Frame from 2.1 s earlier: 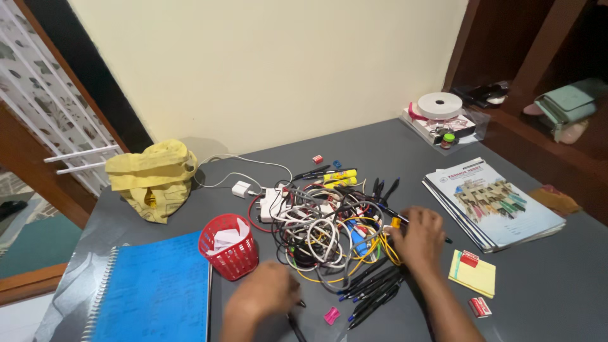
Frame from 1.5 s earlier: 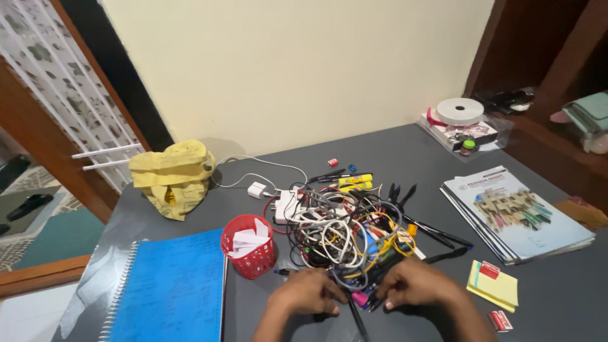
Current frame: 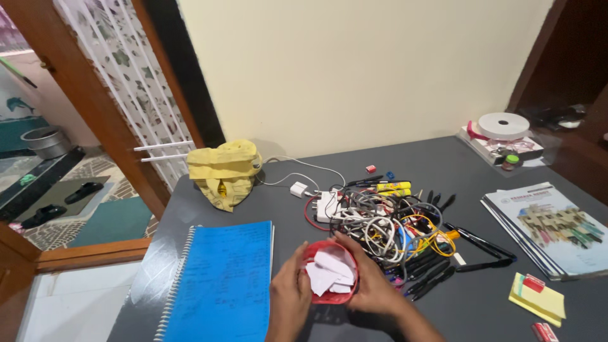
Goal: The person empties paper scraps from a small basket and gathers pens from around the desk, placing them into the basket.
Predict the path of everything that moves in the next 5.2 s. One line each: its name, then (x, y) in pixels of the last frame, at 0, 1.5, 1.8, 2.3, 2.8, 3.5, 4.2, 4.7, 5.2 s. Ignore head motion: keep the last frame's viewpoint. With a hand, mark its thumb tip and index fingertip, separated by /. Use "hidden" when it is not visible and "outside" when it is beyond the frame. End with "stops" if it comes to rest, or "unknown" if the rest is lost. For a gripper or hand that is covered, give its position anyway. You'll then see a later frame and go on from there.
white paper scraps: (331, 272) (345, 276) (343, 279) (342, 277) (346, 277) (344, 281) (345, 282) (345, 278) (344, 277)
left hand: (301, 271)/(303, 244) (338, 284)/(342, 262) (341, 291)/(331, 283) (323, 279)/(324, 257) (336, 278)/(335, 264) (355, 282)/(339, 266) (351, 283)/(341, 279) (352, 279)/(341, 281) (352, 276)/(345, 282)
right hand: (333, 302)/(334, 238) (333, 298)/(340, 246) (331, 305)/(335, 249) (331, 306)/(336, 249) (336, 300)/(339, 246) (330, 303)/(332, 252) (332, 299)/(335, 253) stops

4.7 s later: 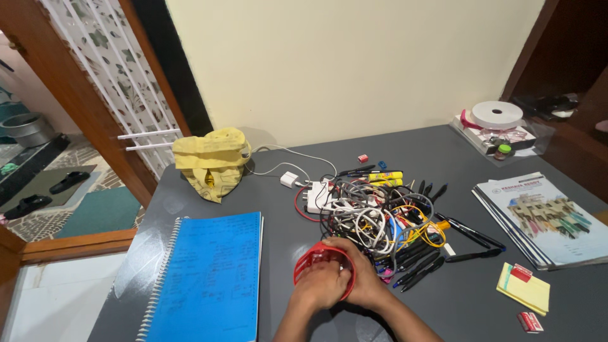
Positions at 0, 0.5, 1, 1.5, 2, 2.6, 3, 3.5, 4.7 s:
red plastic basket: (325, 274) (324, 270) (324, 264) (334, 265) (334, 266) (332, 269) (321, 276) (331, 269) (333, 269)
white paper scraps: (338, 269) (337, 268) (329, 261) (333, 258) (335, 269) (333, 268) (337, 277) (343, 267) (353, 288)
left hand: (345, 270)/(334, 271) (345, 267)/(338, 273) (358, 268)/(346, 272) (321, 224)/(326, 238) (319, 254)/(327, 252) (315, 241)/(321, 259) (330, 278)/(339, 267) (340, 274)/(335, 270) (370, 289)/(354, 280)
right hand: (325, 287)/(329, 243) (327, 282)/(330, 240) (328, 271)/(331, 241) (329, 293)/(335, 237) (329, 289)/(334, 236) (323, 291)/(333, 238) (324, 289)/(326, 246) (332, 291)/(333, 240) (337, 285)/(333, 241)

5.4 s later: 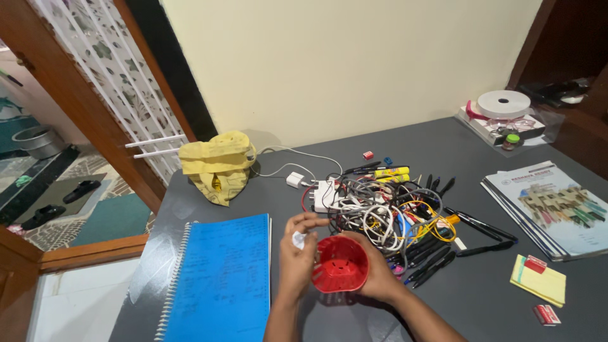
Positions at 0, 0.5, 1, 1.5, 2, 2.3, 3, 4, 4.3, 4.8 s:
red plastic basket: (339, 265) (342, 233) (286, 226) stops
white paper scraps: (299, 239) (278, 239) (270, 250) hidden hidden hidden hidden (372, 269) stops
left hand: (313, 232)/(321, 225) (269, 228)/(281, 248) (262, 240)/(276, 240) (336, 259)/(338, 254) (354, 262)/(354, 259) (364, 270)/(359, 254) (362, 268)/(354, 249) (375, 284)/(378, 259) (373, 276)/(376, 259) (373, 279)/(367, 249)
right hand: (335, 286)/(340, 237) (332, 264)/(361, 208) (289, 250)/(302, 204) (356, 243)/(320, 250) (356, 264)/(339, 260) (372, 245)/(357, 259) (375, 234)/(375, 261) (376, 230)/(353, 242) (377, 242)/(359, 249) (377, 236)/(361, 252)

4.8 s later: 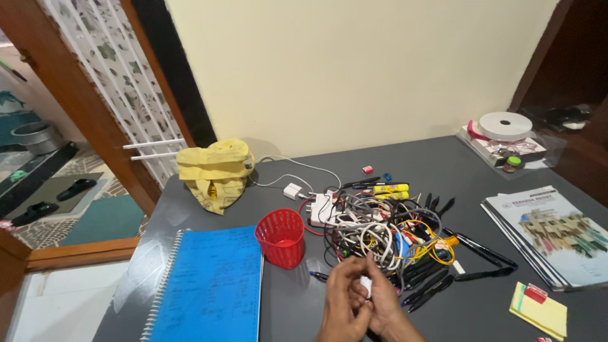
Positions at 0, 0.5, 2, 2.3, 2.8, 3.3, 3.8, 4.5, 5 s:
white paper scraps: (366, 285) hidden (355, 275) (339, 269) (343, 274) (345, 275) (326, 271) (214, 206) (207, 188)
left hand: (367, 300)/(360, 267) (363, 288)/(344, 275) (361, 288)/(343, 249) (336, 270)/(332, 255) (346, 279)/(338, 271) (346, 291)/(343, 262) (324, 274)/(324, 255) (214, 209)/(203, 207) (206, 191)/(202, 189)
right hand: (372, 253)/(355, 270) (337, 278)/(335, 296) (369, 254)/(341, 248) (344, 268)/(334, 258) (346, 275)/(341, 268) (346, 277)/(342, 267) (345, 273)/(335, 266) (299, 315)/(291, 286) (306, 303)/(301, 296)

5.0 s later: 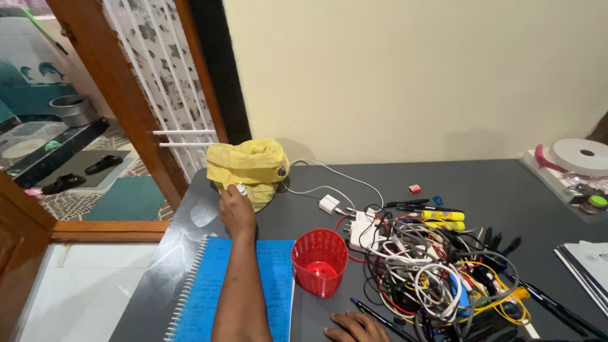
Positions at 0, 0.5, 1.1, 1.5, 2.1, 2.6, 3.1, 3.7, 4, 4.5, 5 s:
red plastic basket: (319, 262) (319, 262) (319, 262) (318, 260) (332, 279) (332, 279) (332, 279) (334, 279) (355, 291) (348, 292) (357, 293)
black pen with blue tip: (382, 319) (382, 319) (382, 319) (382, 319) (382, 319) (387, 320) (392, 320) (412, 297) (411, 278) (353, 267) (359, 282)
left hand: (239, 194)/(235, 191) (252, 197)/(236, 200) (277, 201)/(275, 191) (354, 283)/(338, 265) (367, 329)/(369, 308) (383, 330)/(382, 325) (393, 332)/(390, 318) (361, 305)/(337, 288) (364, 312)/(346, 308) (352, 304)/(322, 275) (338, 299)/(327, 275)
right hand: (334, 339)/(329, 330) outside/(325, 329) outside/(332, 335) outside (460, 312)/(454, 309) (402, 324)/(398, 312) (399, 314)/(386, 324) (414, 301)/(410, 291) (414, 280)/(422, 269) (355, 267)/(358, 220) (368, 262)/(366, 236)

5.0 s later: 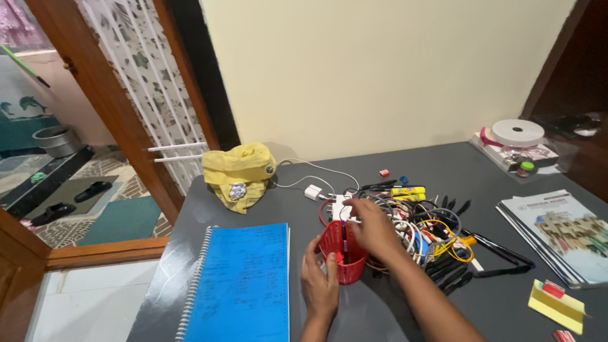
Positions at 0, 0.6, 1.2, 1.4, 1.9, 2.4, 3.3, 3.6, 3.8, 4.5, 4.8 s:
red plastic basket: (344, 252) (349, 250) (349, 250) (349, 250) (349, 250) (349, 250) (347, 250) (349, 253) (354, 256) stops
black pen: (455, 287) (455, 287) (455, 287) (455, 287) (466, 300) (464, 304) (479, 321) (473, 258) (450, 232) (363, 247) (364, 249)
left hand: (329, 254)/(319, 238) (405, 308)/(408, 297) (407, 289)/(412, 282) (409, 287)/(412, 284) (422, 292)/(424, 287) (408, 281)/(408, 277) (315, 223)/(331, 221) (317, 233)/(336, 235) (323, 235)/(340, 239) stops
right hand: (350, 223)/(346, 203) (494, 260)/(489, 256) (480, 264)/(479, 263) (474, 271)/(484, 269) (469, 279)/(487, 272) (468, 275)/(491, 287) (469, 291)/(480, 292) (500, 246)/(502, 244) (482, 226)/(484, 216) (362, 232)/(364, 223) (388, 228)/(394, 224)

